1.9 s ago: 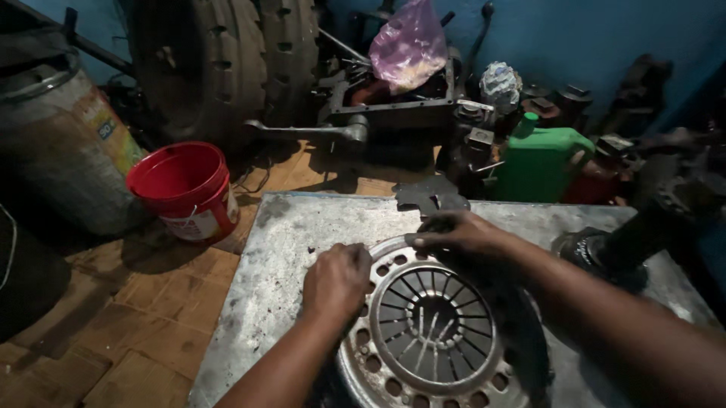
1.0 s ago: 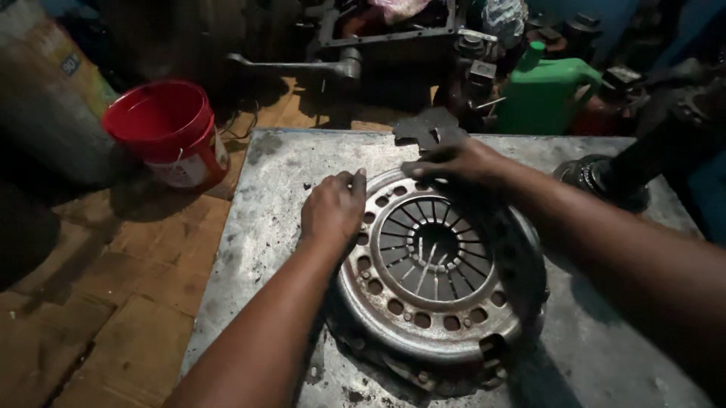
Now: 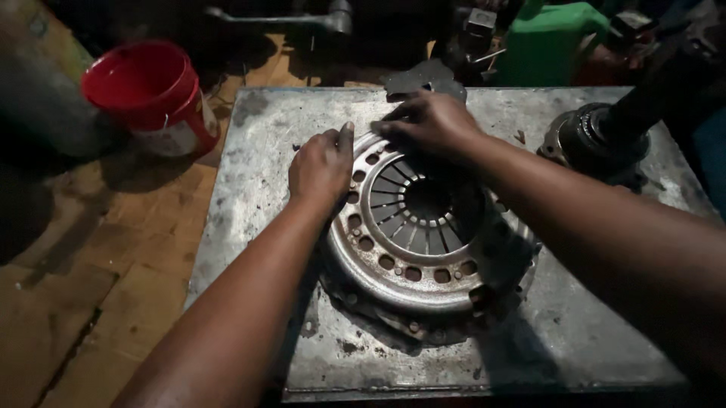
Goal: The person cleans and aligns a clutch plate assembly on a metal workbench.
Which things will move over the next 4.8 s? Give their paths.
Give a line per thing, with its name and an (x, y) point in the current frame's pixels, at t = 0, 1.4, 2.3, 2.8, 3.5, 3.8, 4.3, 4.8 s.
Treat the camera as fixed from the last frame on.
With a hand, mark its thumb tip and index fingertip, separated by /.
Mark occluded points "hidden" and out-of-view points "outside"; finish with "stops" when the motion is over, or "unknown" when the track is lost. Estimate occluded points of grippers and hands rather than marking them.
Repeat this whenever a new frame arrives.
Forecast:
dark folded piece of sandpaper: (387, 126) (396, 121) (378, 128) (397, 126) (379, 131) (392, 123) (401, 121) (399, 117)
left hand: (349, 125)/(341, 139) (348, 120)/(340, 142) (351, 115)/(339, 130) (352, 116)/(339, 135) (354, 117)/(342, 136) (353, 112)/(338, 132) (353, 111)/(337, 128) (359, 114)/(341, 128)
right hand: (388, 130)/(395, 116) (412, 129)/(411, 120) (384, 139)/(376, 128) (399, 130)/(397, 117) (386, 138)/(383, 120) (403, 131)/(400, 118) (413, 128)/(409, 117) (411, 128)/(412, 115)

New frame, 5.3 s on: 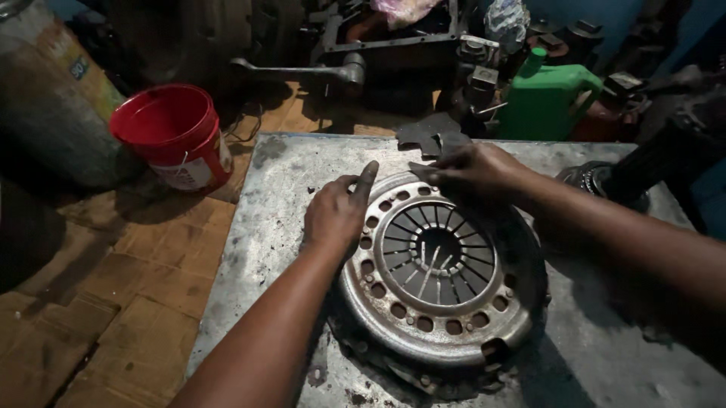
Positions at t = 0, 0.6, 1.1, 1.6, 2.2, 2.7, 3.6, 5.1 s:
dark folded piece of sandpaper: (422, 171) (413, 174) (420, 177) (417, 176) (381, 191) (385, 182) (399, 179) (389, 183)
right hand: (433, 179)/(428, 167) (421, 179)/(422, 171) (418, 182)/(413, 171) (418, 183)/(415, 171) (385, 198)/(377, 181) (390, 188)/(389, 170) (402, 188)/(402, 171) (388, 192)/(389, 175)

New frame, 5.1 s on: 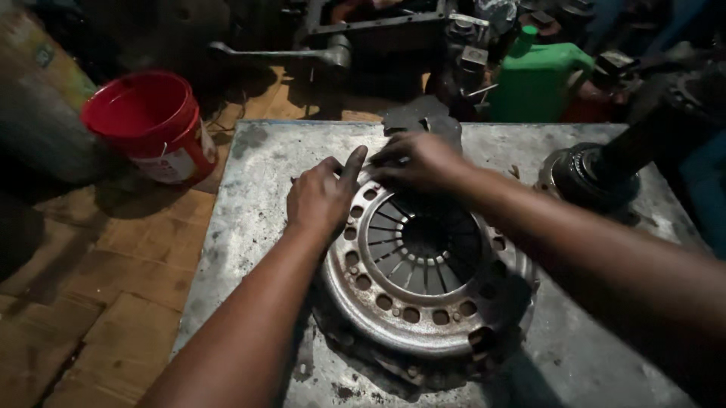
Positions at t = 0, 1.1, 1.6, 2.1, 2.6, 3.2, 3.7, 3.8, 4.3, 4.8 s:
dark folded piece of sandpaper: (378, 169) (371, 174) (369, 176) (379, 171) (373, 179) (367, 173) (370, 177) (389, 167) (411, 160) (397, 161)
right hand: (377, 178)/(377, 160) (371, 182)/(367, 164) (366, 181)/(364, 163) (382, 182)/(378, 166) (373, 186)/(368, 167) (371, 186)/(361, 177) (366, 184)/(355, 169) (391, 173)/(384, 159) (411, 167)/(413, 154) (400, 167)/(396, 155)

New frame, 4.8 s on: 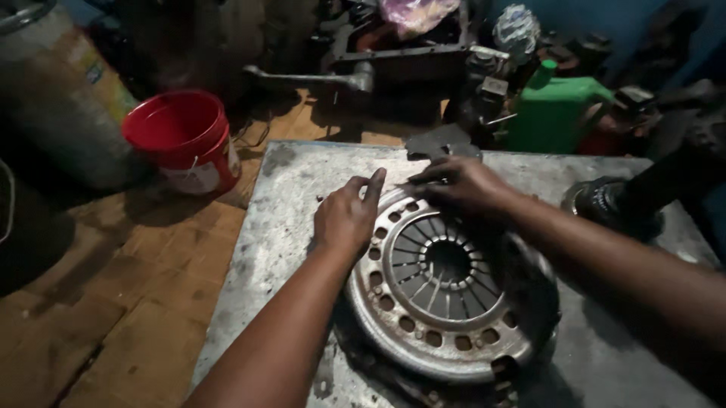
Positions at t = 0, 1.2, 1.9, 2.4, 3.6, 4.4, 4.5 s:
dark folded piece of sandpaper: (414, 187) (397, 188) (399, 195) (395, 197) (406, 192) (400, 194) (423, 185)
right hand: (417, 193)/(413, 181) (406, 195)/(406, 181) (402, 203)/(397, 189) (403, 204)/(399, 189) (406, 198)/(405, 188) (405, 197)/(397, 182) (427, 192)/(425, 181)

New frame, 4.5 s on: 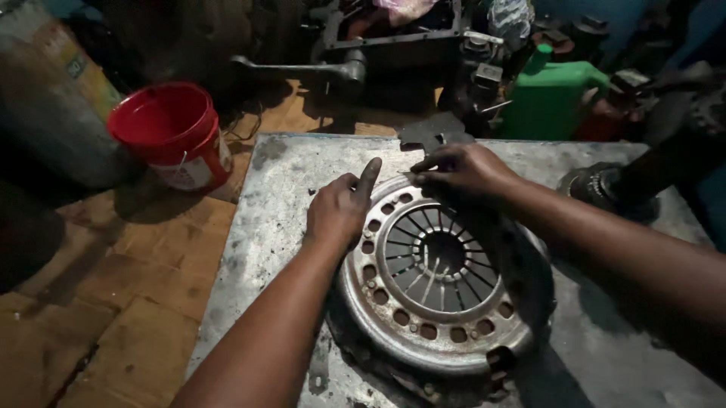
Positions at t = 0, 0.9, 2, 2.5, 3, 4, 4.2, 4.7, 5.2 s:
dark folded piece of sandpaper: (417, 177) (381, 183) (439, 181) (409, 193) (412, 199) (430, 207) (450, 198) (427, 208) (428, 212)
left hand: (376, 170)/(358, 189) (364, 167)/(350, 184) (380, 187)/(363, 197) (376, 184)/(365, 195) (376, 185)/(363, 195) (378, 180)/(359, 196) (401, 182)/(390, 188) (417, 195)/(411, 190) (411, 178)/(402, 185)
right hand: (422, 184)/(420, 173) (379, 223)/(361, 187) (424, 192)/(435, 174) (409, 203)/(427, 168) (429, 212)/(405, 190) (446, 215)/(425, 198) (456, 179)/(448, 173) (440, 187)/(435, 167) (442, 202)/(441, 196)

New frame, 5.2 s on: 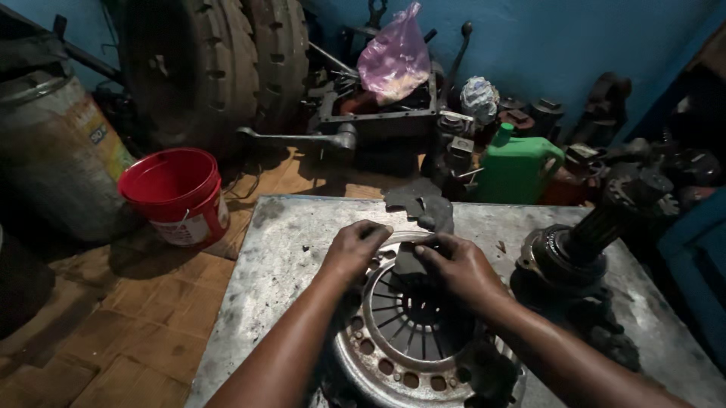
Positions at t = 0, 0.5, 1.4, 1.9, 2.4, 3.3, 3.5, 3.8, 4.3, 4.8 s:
dark folded piece of sandpaper: (410, 261) (401, 243) (397, 257) (391, 263) (411, 263) (395, 261) (415, 243) (451, 219) (431, 228) (395, 254)
left hand: (394, 230)/(387, 237) (395, 237)/(392, 241) (334, 247)/(311, 227) (386, 237)/(368, 233) (369, 224)/(360, 245) (387, 257)/(365, 239) (386, 249)/(366, 236) (400, 275)/(391, 254) (376, 288)/(358, 277) (367, 252)/(353, 236)
right hand: (421, 251)/(421, 246) (418, 255)/(414, 236) (407, 265)/(397, 231) (411, 279)/(382, 258) (423, 273)/(403, 254) (402, 269)/(406, 260) (416, 250)/(415, 234) (457, 228)/(464, 212) (433, 237)/(434, 209) (405, 269)/(397, 248)

